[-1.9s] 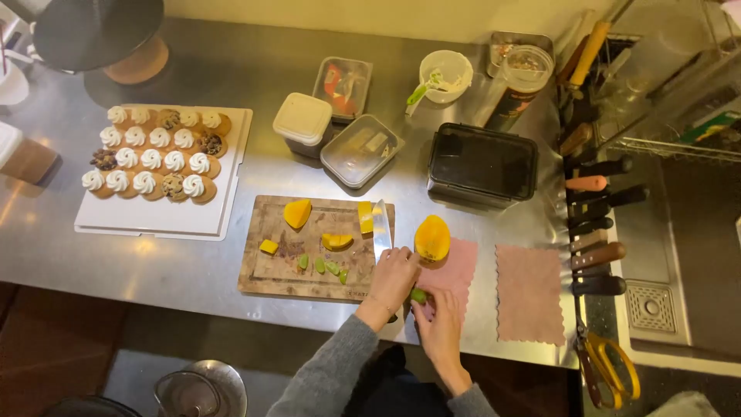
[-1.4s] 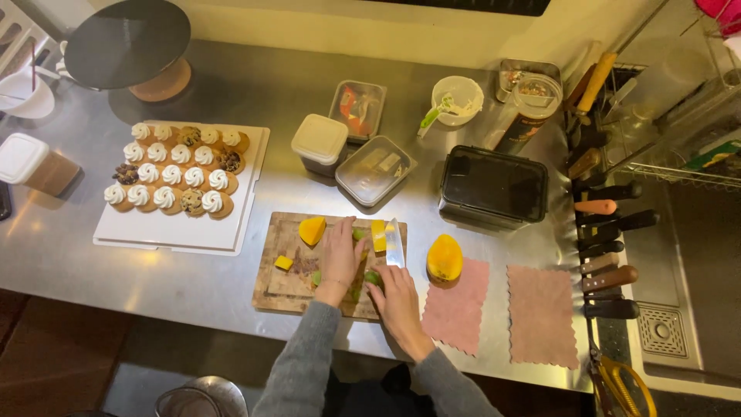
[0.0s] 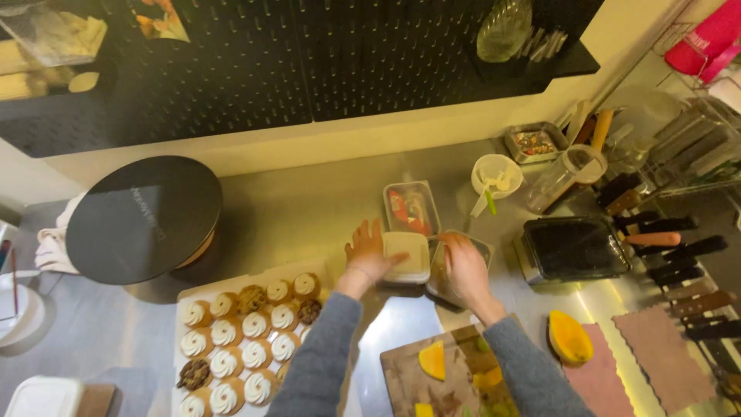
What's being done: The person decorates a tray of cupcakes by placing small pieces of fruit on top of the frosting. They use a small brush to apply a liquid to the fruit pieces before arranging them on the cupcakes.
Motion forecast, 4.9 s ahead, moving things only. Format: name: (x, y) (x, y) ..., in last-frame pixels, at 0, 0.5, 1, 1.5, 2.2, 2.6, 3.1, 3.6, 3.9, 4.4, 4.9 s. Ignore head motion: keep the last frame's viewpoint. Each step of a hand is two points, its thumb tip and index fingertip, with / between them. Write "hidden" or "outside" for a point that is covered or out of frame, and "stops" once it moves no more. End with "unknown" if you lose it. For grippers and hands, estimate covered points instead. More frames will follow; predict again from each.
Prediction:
white-lidded container with dark contents: (405, 257) (319, 188) (305, 182) stops
rectangular metal snack tin: (411, 211) (407, 192) (378, 247) (381, 272) (373, 273) stops
translucent plastic lid: (411, 207) (408, 190) (378, 244) (425, 212) (395, 190) stops
red foil cookie packet: (405, 210) (400, 184) (367, 241) (379, 272) (388, 258) (383, 254) (388, 265) stops
black-handled kitchen knife: (520, 351) (520, 351) (520, 351) (520, 351) (520, 351) (520, 351) (520, 351) (534, 367) (484, 399) (421, 387) (419, 385)
chocolate cookie piece: hidden hidden hidden hidden hidden hidden (412, 294) (397, 380) stops
left hand: (407, 258)/(377, 223) (325, 198)/(331, 176) (354, 250)/(358, 265) (355, 287)/(352, 289) (373, 273)/(371, 273) (372, 276)/(368, 274) (412, 300)/(402, 291) (398, 380)/(390, 369) (407, 388)/(397, 368) stops
right hand: (444, 247)/(437, 239) (387, 232)/(396, 203) (362, 277)/(358, 263) (448, 214)/(447, 215) (377, 286)/(378, 279) (379, 270)/(382, 266) (425, 298)/(419, 295) outside/(573, 406) outside outside outside

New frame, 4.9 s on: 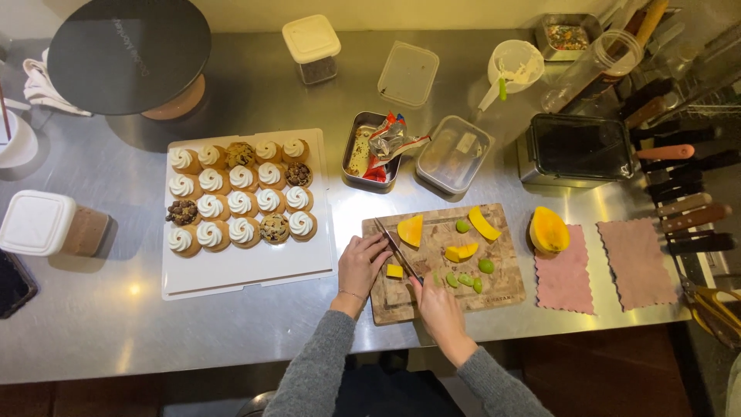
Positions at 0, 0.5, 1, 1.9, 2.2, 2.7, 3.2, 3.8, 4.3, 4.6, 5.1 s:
black-handled kitchen knife: (401, 256) (472, 270) (512, 233) (519, 250) stops
chocolate cookie piece: (384, 242) (381, 242) (371, 263) (256, 205) (189, 144) (190, 153) (176, 151) stops
chocolate cookie piece: hidden (392, 239) (392, 239) (392, 239) (392, 239) (392, 239) (392, 239) (392, 239) (388, 242) (355, 222) (243, 195)
left hand: (391, 252)/(387, 240) (389, 256)/(382, 241) (376, 281)/(357, 258) (186, 237)/(147, 203) (75, 273)/(52, 257) (80, 282)/(67, 269) (71, 285)/(59, 274) (127, 266)/(118, 252) (127, 282)/(115, 270) (189, 247)/(183, 228) (247, 203)/(241, 184)
right hand: (409, 284)/(425, 286) (475, 278)/(477, 277) (504, 259)/(520, 252) (241, 215)/(249, 202) (176, 150)/(184, 142) (178, 156)/(185, 149) (161, 145)/(176, 130) (387, 246)/(400, 243) (384, 245)/(395, 237) (351, 228)/(356, 219) (244, 202)/(248, 196)

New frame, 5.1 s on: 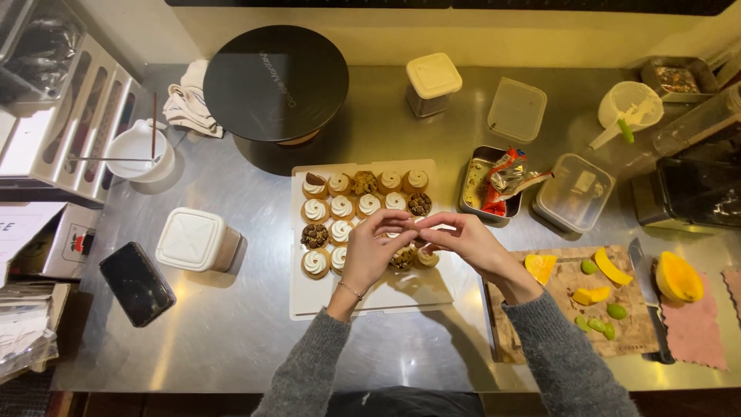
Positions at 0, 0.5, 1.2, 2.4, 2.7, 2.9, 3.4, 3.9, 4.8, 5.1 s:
black-handled kitchen knife: (650, 299) (650, 299) (650, 299) (650, 299) (650, 299) (650, 299) (650, 299) (650, 299) (636, 287) (679, 317)
chocolate cookie piece: (415, 227) (368, 179) (369, 194) stops
chocolate cookie piece: hidden hidden hidden hidden hidden hidden hidden (517, 168) (508, 276) (507, 274)
left hand: (419, 235)/(410, 215) (364, 178)/(354, 162) (366, 202)/(363, 199) (526, 285)/(520, 261) (495, 185)/(479, 174) (482, 193)/(470, 192) (481, 182)/(478, 185) (475, 185)/(471, 185) (517, 293)/(503, 268) (511, 285)/(501, 266)
right hand: (419, 234)/(415, 227) (378, 186)/(376, 173) (373, 199)/(368, 192) (639, 340)/(634, 335) (641, 278)/(636, 271) (528, 213)/(525, 193) (487, 197)/(489, 196) (526, 168)/(526, 165) (653, 333)/(666, 321) (681, 352)/(685, 367)

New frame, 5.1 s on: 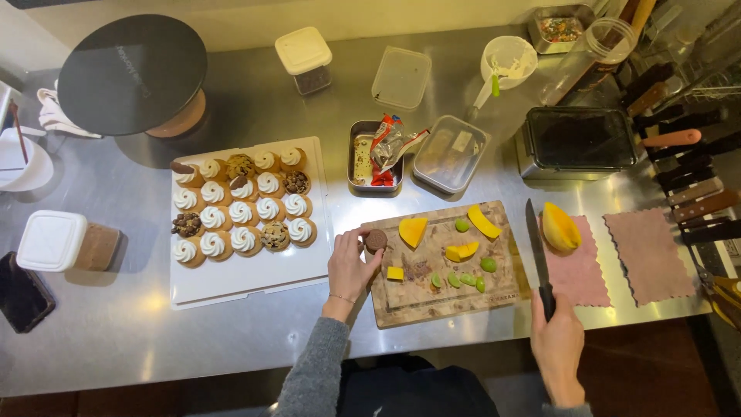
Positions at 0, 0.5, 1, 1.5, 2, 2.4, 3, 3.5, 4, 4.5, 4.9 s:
black-handled kitchen knife: (540, 262) (393, 252) (391, 245) (384, 239) (517, 246) (510, 255) stops
chocolate cookie piece: (375, 240) (375, 243) (376, 239) (373, 235) (374, 242) (366, 262) (288, 194) (288, 197) stops
chocolate cookie piece: hidden hidden hidden (389, 226) (389, 226) (389, 226) hidden hidden hidden (387, 228) (273, 262)
left hand: (380, 250)/(368, 232) (383, 250)/(376, 238) (383, 248)/(380, 237) (383, 250)/(379, 236) (389, 249)/(369, 230) (383, 265)/(347, 248) (263, 214)/(245, 204) (289, 202)/(286, 202) (272, 201)/(265, 192) (231, 280)/(237, 265) (236, 273)/(258, 269)
right hand: (536, 295)/(545, 309) (402, 272)/(417, 283) (399, 269)/(417, 279) (392, 262)/(406, 274) (513, 271)/(527, 272) (419, 266)/(418, 250) (295, 198)/(295, 188) (293, 198)/(294, 190) (332, 182)/(332, 173) (381, 237)/(390, 223) (279, 275)/(273, 261)

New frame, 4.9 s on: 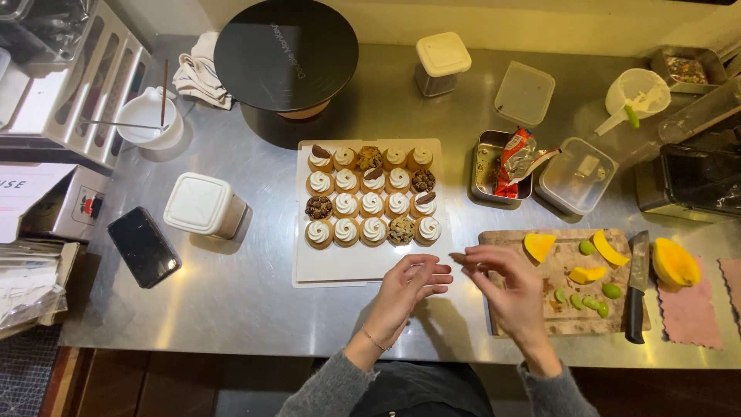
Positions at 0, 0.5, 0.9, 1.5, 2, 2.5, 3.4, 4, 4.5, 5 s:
chocolate cookie piece: (459, 257) (400, 261) (360, 262) (348, 220) (343, 223) stops
white spouted bowl: (150, 120) (150, 120) (150, 120) (150, 120) (150, 120) (150, 120) (150, 120) (150, 120) (158, 113) (292, 186)
long metal spoon: (126, 124) (126, 124) (126, 124) (126, 124) (126, 124) (126, 124) (126, 124) (126, 124) (138, 116) (269, 165)
thin wooden-handled fork: (164, 94) (164, 94) (164, 94) (164, 94) (164, 94) (164, 94) (164, 94) (164, 94) (176, 84) (320, 176)
small mango piece: hidden hidden hidden hidden hidden hidden hidden hidden (156, 122) (261, 184)
left hand: (434, 263)/(439, 261) (388, 267)/(384, 262) (354, 277)/(344, 270) (282, 297)/(281, 285) (321, 279)/(319, 265) outside (528, 151)/(516, 167) (147, 148)/(152, 154) (163, 133)/(154, 123) (258, 212)/(252, 181)
right hand: (469, 271)/(468, 257) (413, 278)/(410, 269) (362, 275)/(362, 267) (346, 225)/(353, 218) (344, 222)/(353, 210) (549, 387)/(534, 370) (667, 155)/(658, 141) unknown

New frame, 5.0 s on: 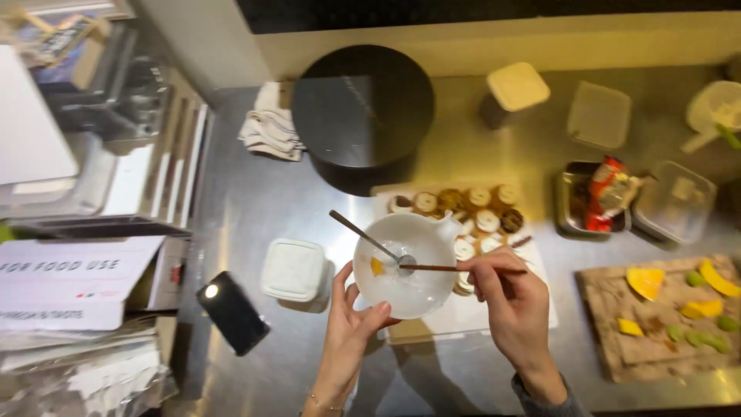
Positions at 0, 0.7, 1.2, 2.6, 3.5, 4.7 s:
white spouted bowl: (404, 265) outside outside (660, 305) (580, 221) (730, 255)
long metal spoon: (373, 241) outside outside outside (657, 222) (717, 243)
thin wooden-handled fork: (457, 269) outside outside outside outside outside
small mango piece: (376, 268) outside outside outside outside outside
left hand: (387, 304)/(358, 259) (735, 404)/(661, 335) outside/(671, 348) (673, 332)/(620, 307) (595, 241)/(563, 233) outside
right hand: (479, 269)/(464, 266) outside outside outside outside outside

